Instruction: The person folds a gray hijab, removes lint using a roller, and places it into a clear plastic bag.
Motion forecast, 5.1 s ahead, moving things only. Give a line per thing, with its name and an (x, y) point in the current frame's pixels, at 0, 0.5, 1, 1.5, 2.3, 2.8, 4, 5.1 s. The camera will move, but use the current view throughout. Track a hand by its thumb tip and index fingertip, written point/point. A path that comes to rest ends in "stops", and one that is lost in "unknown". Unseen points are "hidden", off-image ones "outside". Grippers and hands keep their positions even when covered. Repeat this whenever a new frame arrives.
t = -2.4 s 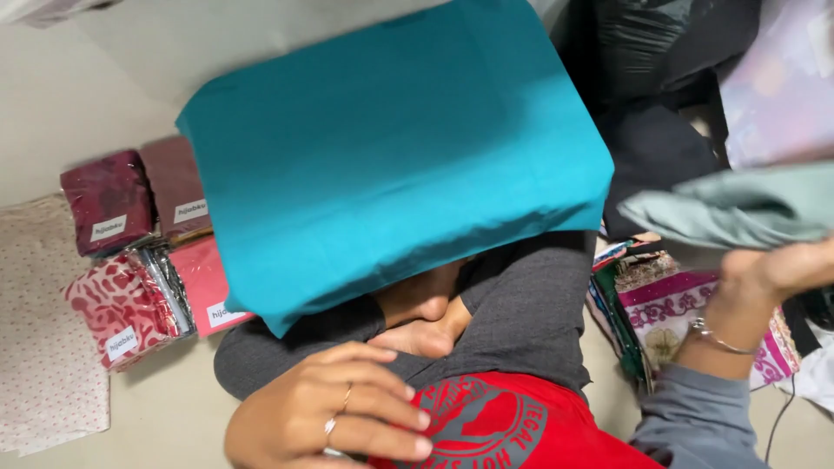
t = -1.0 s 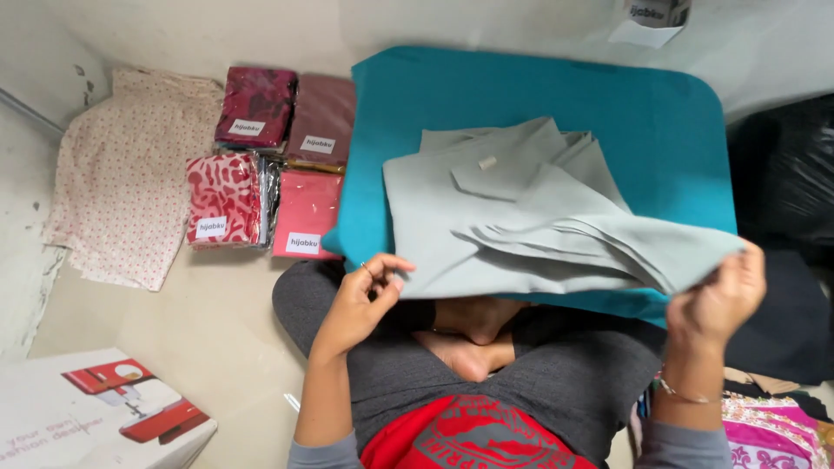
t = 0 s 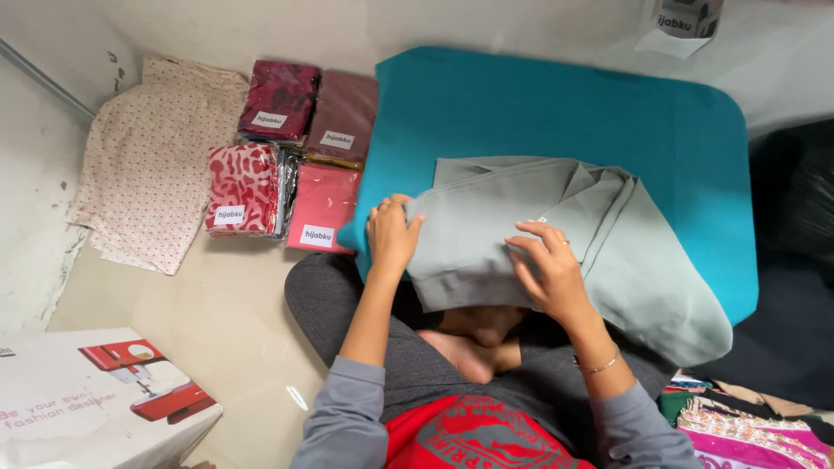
gray hijab: (547, 241) (554, 244) (529, 256) (558, 262) (533, 257) stops
left hand: (421, 219)/(409, 204) (439, 298)/(474, 285) (370, 273)/(377, 266) (339, 256)/(340, 248) (317, 239)/(319, 234) (320, 241)/(322, 236) (320, 244)/(323, 238) (317, 248)/(318, 243)
right hand: (516, 254)/(508, 241) (521, 292)/(511, 271) (691, 301)/(675, 262) (765, 278)/(762, 257) (691, 232)/(707, 206) (675, 236)/(682, 226) (658, 238)/(663, 230) (683, 219)/(690, 214)

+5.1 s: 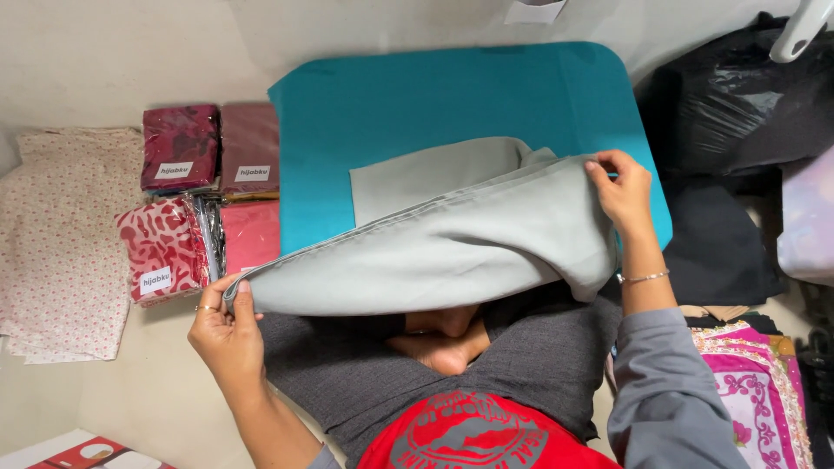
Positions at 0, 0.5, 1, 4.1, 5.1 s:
gray hijab: (456, 234) (452, 239) (471, 325) (495, 215) (499, 226)
left hand: (239, 284)/(239, 278) (227, 323)/(223, 318) outside/(215, 435) (178, 451)/(264, 385) (360, 405)/(372, 381)
right hand: (589, 164)/(594, 157) (614, 194)/(619, 185) outside/(819, 311) unknown

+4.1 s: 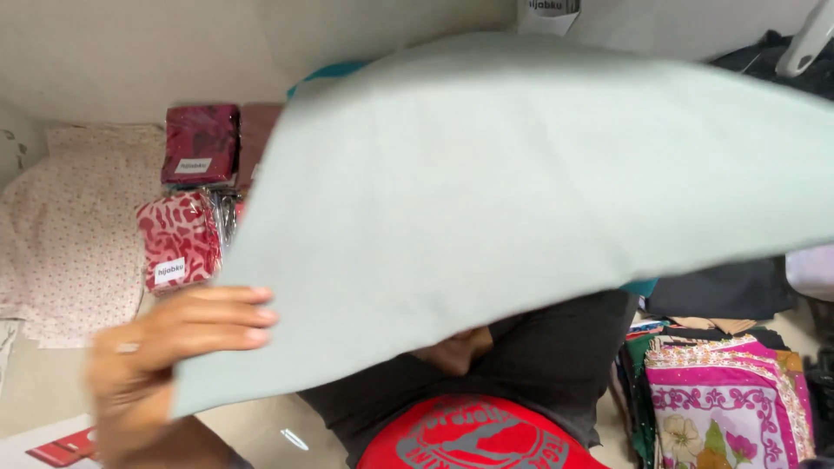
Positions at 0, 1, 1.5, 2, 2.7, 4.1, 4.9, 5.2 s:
gray hijab: (482, 202) (493, 222) (467, 211) stops
white lint roller: (808, 42) hidden hidden (577, 103) (341, 149) (339, 140) (426, 204) (483, 116)
left hand: (172, 375)/(254, 337) (350, 385)/(362, 364) (381, 216)/(365, 187) (383, 215)/(361, 188) (360, 208)/(338, 187) (358, 208)/(337, 188) (363, 213)/(338, 191) (367, 212)/(338, 187)

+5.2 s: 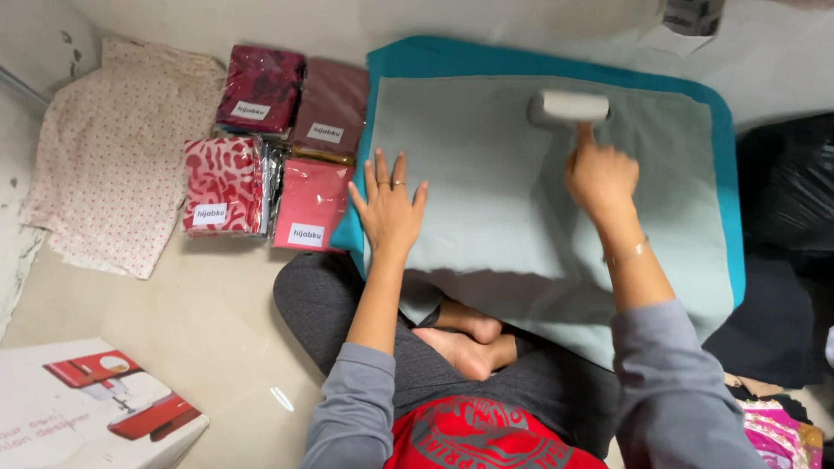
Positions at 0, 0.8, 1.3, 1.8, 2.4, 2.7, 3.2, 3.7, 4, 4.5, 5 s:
gray hijab: (541, 208) (541, 208) (541, 208) (541, 208) (541, 208) (541, 208) (541, 208) (541, 208) (541, 208) (536, 225) (541, 248)
white lint roller: (575, 111) (687, 119) (697, 119) (458, 169) (465, 216) (585, 148) (708, 195) outside outside hidden hidden
left hand: (425, 186)/(401, 156) (423, 186)/(399, 156) (417, 183)/(394, 153) (385, 177)/(361, 149) (409, 187)/(385, 156) (419, 194)/(387, 158) (417, 190)/(386, 155) (419, 185)/(388, 150) (408, 192)/(380, 157) (377, 146)/(354, 121) (373, 130)/(369, 121)
right hand: (578, 156)/(584, 130) (678, 161)/(690, 140) (692, 163)/(709, 131) (500, 209)/(480, 179) (497, 262)/(485, 227) (595, 197)/(595, 168) (716, 243)/(729, 214) outside outside (702, 161)/(722, 147) (684, 149)/(699, 159)

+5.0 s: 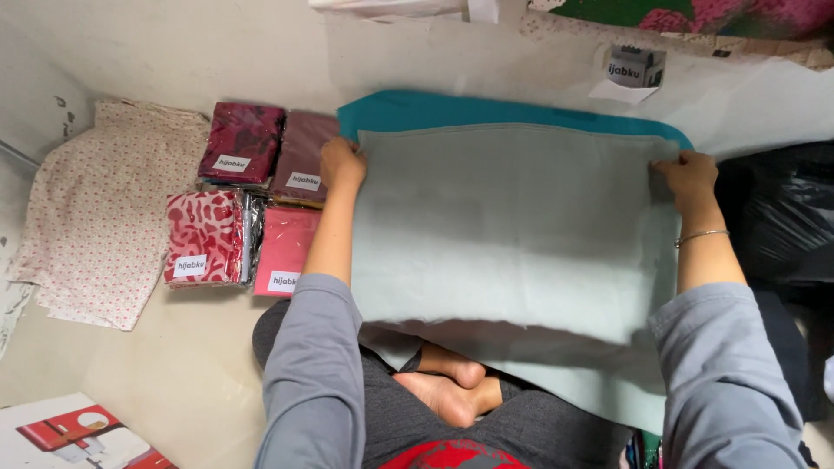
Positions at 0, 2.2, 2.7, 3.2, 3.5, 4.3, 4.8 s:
gray hijab: (515, 261) (518, 272) (509, 250) (504, 238) (501, 225) (503, 233) (503, 238)
left hand: (357, 157)/(354, 149) (288, 117)/(257, 110) (345, 110)/(342, 101) (389, 232)/(390, 217) (336, 274)/(317, 254) (414, 147)/(413, 137) (419, 144)/(406, 121)
right hand: (651, 164)/(665, 172) outside (686, 154)/(691, 153) (665, 256)/(689, 240) (659, 287)/(684, 286) (692, 170)/(697, 198) (679, 158)/(681, 174)

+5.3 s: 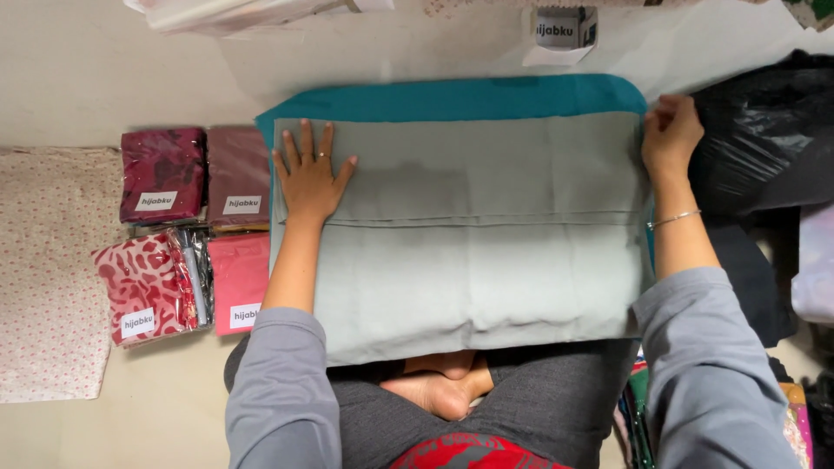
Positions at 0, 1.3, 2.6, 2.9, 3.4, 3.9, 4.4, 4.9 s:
gray hijab: (463, 234) (462, 220) (464, 219) (462, 216) (465, 220) (467, 207) (469, 178) (461, 215)
left hand: (354, 157)/(327, 124) (382, 154)/(382, 148) (448, 188)/(451, 190) (444, 188)/(447, 191) (356, 206)/(363, 185) (234, 152)/(245, 106) (150, 83)/(147, 123) (282, 136)/(271, 146)
right hand: (655, 113)/(663, 98) (518, 161)/(505, 137) (464, 257)/(454, 223) (522, 175)/(527, 166) (621, 149)/(670, 134) (722, 96)/(729, 82) (822, 10)/outside (601, 124)/(622, 125)

